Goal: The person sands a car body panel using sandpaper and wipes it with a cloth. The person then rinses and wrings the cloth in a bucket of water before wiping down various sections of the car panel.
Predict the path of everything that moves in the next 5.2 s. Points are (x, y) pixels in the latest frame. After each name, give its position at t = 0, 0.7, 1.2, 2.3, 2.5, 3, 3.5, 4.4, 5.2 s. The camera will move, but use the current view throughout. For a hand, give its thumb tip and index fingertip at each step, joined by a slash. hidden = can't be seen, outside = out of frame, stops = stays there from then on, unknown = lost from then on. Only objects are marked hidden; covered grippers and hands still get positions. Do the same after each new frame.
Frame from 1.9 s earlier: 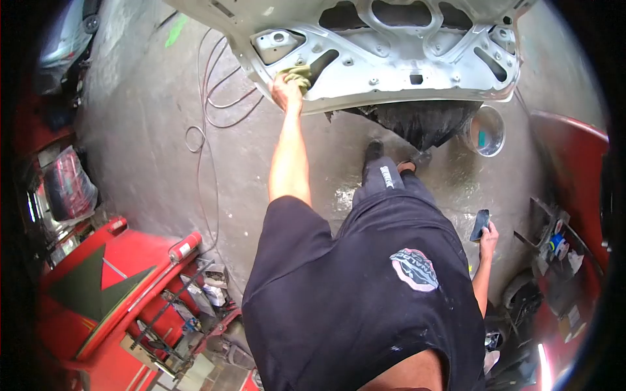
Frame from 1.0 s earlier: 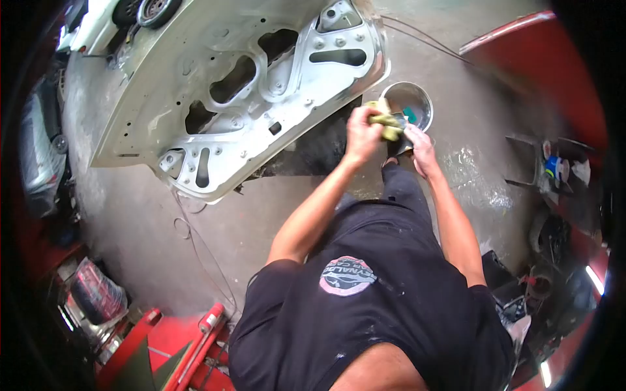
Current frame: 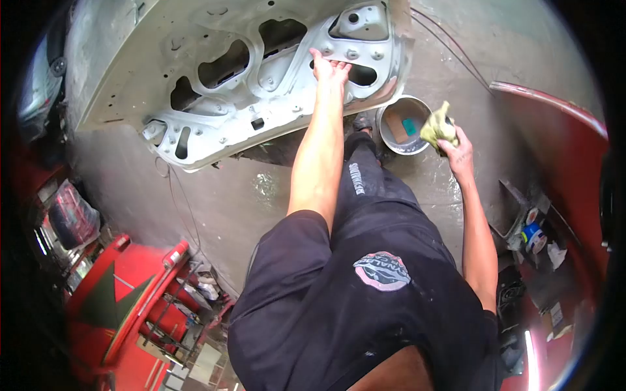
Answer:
yellow-green cloth: (439, 128) (359, 15) (358, 17) (359, 19) (359, 19) (359, 18) (359, 21) (367, 97) (377, 63)
dark gray sandpaper: (446, 142) hidden hidden hidden hidden hidden hidden hidden (479, 166)
left hand: (309, 49)/(330, 52) (307, 51)/(330, 50) (307, 52)/(328, 51) (306, 53)/(328, 53) (306, 54)/(330, 51) (307, 52)/(331, 48) (303, 56)/(320, 53) (353, 83)/(352, 78) (396, 87)/(400, 70)
right hand: (443, 140)/(446, 125) (365, 25)/(364, 3) (363, 25)/(365, 8) (367, 26)/(364, 9) (371, 27)/(366, 11) (371, 27)/(364, 9) (371, 30)/(364, 12) (381, 88)/(374, 84) (480, 171)/(475, 164)

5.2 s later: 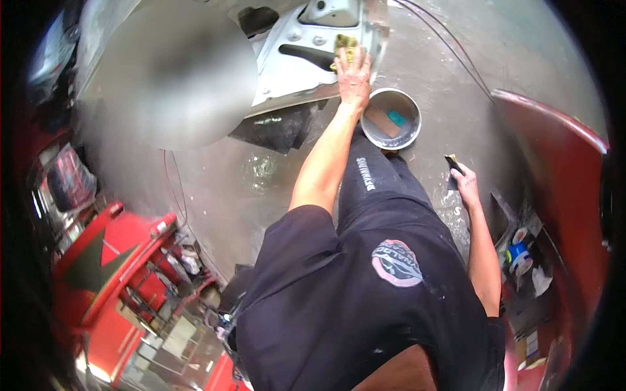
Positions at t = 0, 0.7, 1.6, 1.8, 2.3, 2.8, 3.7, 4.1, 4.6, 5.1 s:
yellow-green cloth: (344, 49) (294, 128) (397, 166) (408, 181) (417, 178) (442, 200) (425, 160) (423, 163) (421, 167) (418, 171)
left hand: (364, 74)/(369, 56) (298, 131)/(283, 116) (397, 160)/(395, 137) (405, 204)/(409, 163) (419, 173)/(419, 152) (445, 212)/(445, 190) (425, 158)/(418, 146) (432, 222)/(437, 197) (413, 168)/(406, 166) (418, 167)/(416, 151)
right hand: (453, 171)/(450, 164) (460, 172)/(458, 163) (382, 175)/(385, 156) (400, 196)/(401, 178) (401, 205)/(403, 173) (425, 224)/(418, 206) (410, 171)/(420, 151) (416, 218)/(421, 206) (394, 173)/(401, 169) (401, 173)/(409, 171)

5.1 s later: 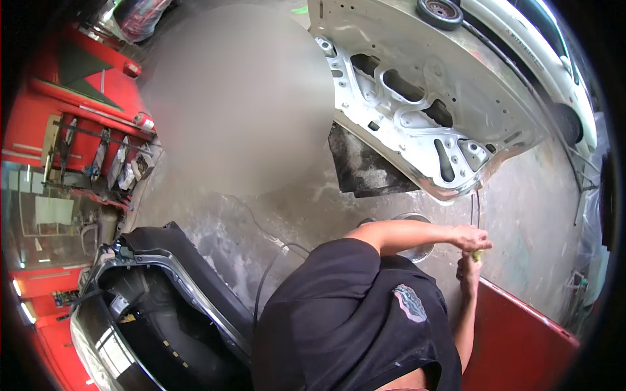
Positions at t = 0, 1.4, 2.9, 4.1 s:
yellow-green cloth: (476, 254) hidden (446, 229) (376, 215)
left hand: (491, 245)/(479, 245) (485, 235)/(480, 236) (278, 153)/(277, 159) (306, 36)/(310, 37)
right hand: (465, 251)/(463, 255) (460, 254)/(460, 251) (438, 231)/(442, 234) (365, 217)/(374, 219)

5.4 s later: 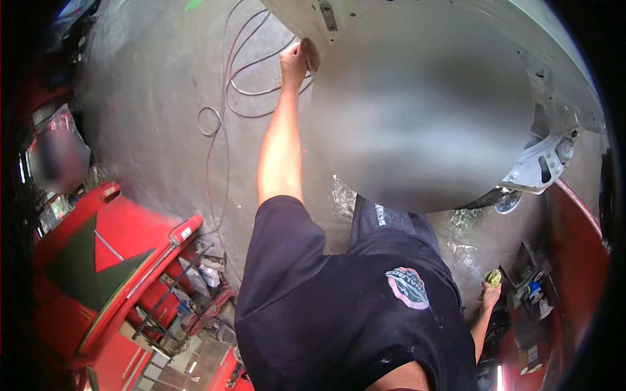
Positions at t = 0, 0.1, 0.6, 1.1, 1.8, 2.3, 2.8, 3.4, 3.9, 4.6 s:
yellow-green cloth: (493, 278) (494, 277) (499, 267) (500, 266) (491, 270) (495, 272) (489, 273) (500, 279) (488, 279) (483, 294)
left hand: (305, 43)/(310, 51) (307, 44)/(313, 51) (319, 83)/(322, 85) (332, 114)/(334, 122) (341, 173)/(336, 167) (370, 201)/(367, 195) (360, 199)/(361, 198) (325, 130)/(321, 127) (375, 192)/(373, 193) (458, 239)/(452, 232)
right hand: (486, 282)/(491, 282) (486, 282)/(491, 283) (490, 271)/(495, 272) (493, 270)/(497, 271) (484, 275)/(488, 273) (489, 278)/(492, 275) (483, 277)/(487, 274) (493, 284)/(497, 282) (482, 283)/(488, 281) (478, 297)/(480, 295)

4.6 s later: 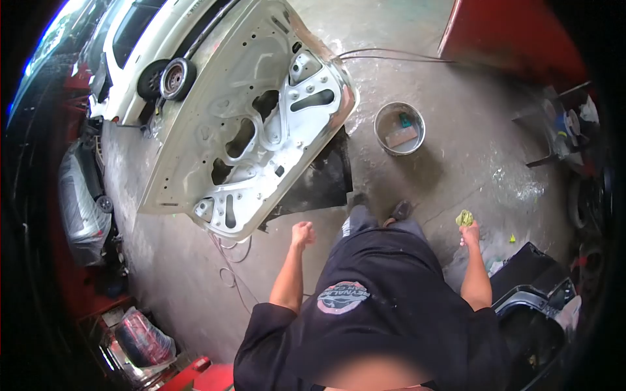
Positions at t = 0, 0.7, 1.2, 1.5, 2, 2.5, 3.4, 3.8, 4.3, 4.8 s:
yellow-green cloth: (465, 219) (463, 108) (348, 65) (350, 99) (407, 106) (415, 114) (418, 115) (396, 85) (387, 60) (456, 64)
left hand: (311, 223)/(310, 223) (346, 126)/(349, 128) (340, 58)/(337, 58) (336, 99)/(333, 102) (395, 108)/(390, 113) (405, 118)/(400, 123) (406, 119)/(401, 124) (384, 88)/(379, 92) (390, 63)/(375, 68) (429, 34)/(412, 13)
right hand: (461, 228)/(465, 223) (459, 117)/(465, 114) (353, 60)/(347, 57) (310, 17)/(308, 17) (298, 21)/(295, 21) (302, 25)/(300, 27) (312, 36)/(319, 43) (374, 63)/(368, 72) (402, 54)/(393, 65) (477, 58)/(466, 84)

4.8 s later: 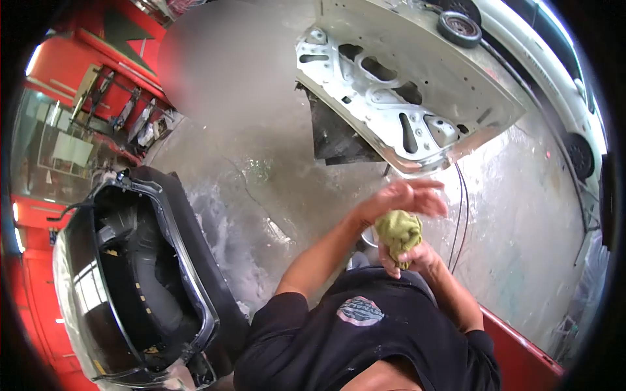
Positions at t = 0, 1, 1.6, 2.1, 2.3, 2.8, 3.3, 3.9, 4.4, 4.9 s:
yellow-green cloth: (399, 233) (400, 226) (427, 249) (437, 265) (455, 308) hidden hidden hidden (368, 206) (278, 186)
left hand: (412, 186)/(446, 191) (403, 191)/(402, 195) (447, 207)/(452, 211) (439, 203)/(474, 203) (508, 246)/(550, 250) (491, 267)/(484, 265) (441, 205)/(435, 212) (409, 188)/(409, 197) (366, 195)/(363, 193) (277, 177)/(281, 178)
right hand: (403, 257)/(380, 241) (391, 235)/(396, 222) (416, 263)/(419, 264) (436, 291)/(425, 285) (464, 334)/(440, 341) (430, 313)/(436, 305) (408, 243)/(403, 245) (391, 225)/(392, 218) (361, 217)/(372, 213) (316, 197)/(321, 188)

